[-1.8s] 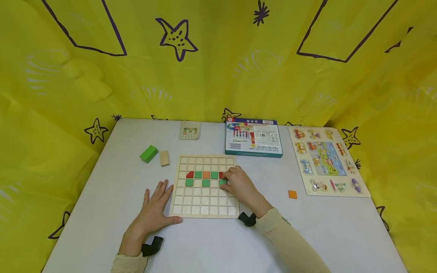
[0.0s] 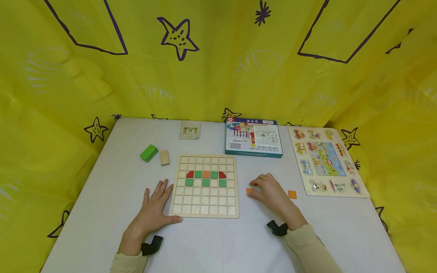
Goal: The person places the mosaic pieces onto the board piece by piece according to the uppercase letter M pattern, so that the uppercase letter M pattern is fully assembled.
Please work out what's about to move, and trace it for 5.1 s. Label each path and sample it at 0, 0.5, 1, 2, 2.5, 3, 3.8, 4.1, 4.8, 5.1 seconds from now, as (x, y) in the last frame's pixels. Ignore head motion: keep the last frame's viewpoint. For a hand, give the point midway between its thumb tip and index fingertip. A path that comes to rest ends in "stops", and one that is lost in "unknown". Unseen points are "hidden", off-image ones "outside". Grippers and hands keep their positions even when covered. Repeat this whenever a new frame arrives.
orange square mosaic tile: (250, 192) (250, 192) (251, 192) (247, 188) (235, 186) (221, 186) (202, 187) (198, 187) (192, 190) (190, 190)
right hand: (252, 190) (254, 193) (254, 193) (251, 189) (239, 187) (224, 187) (205, 189) (202, 189) (195, 192) (193, 192)

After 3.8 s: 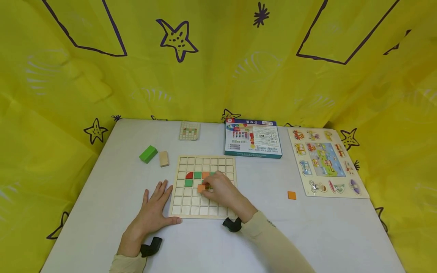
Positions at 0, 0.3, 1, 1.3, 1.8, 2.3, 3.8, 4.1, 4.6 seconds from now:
orange square mosaic tile: (201, 188) (198, 188) (191, 191) (190, 191) stops
right hand: (205, 190) (201, 190) (194, 193) (192, 193) (191, 193) (191, 193) (230, 188) (247, 188) (271, 188)

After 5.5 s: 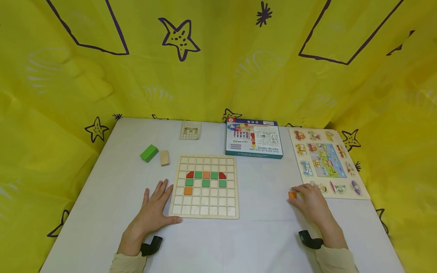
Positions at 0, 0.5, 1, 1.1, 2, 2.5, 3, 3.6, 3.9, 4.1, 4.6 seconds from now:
orange square mosaic tile: (292, 196) (292, 196) (290, 194) (288, 194) (257, 187) (241, 185) (229, 187) (223, 191) stops
right hand: (294, 195) (295, 198) (293, 196) (291, 195) (260, 189) (243, 188) (231, 190) (225, 193) stops

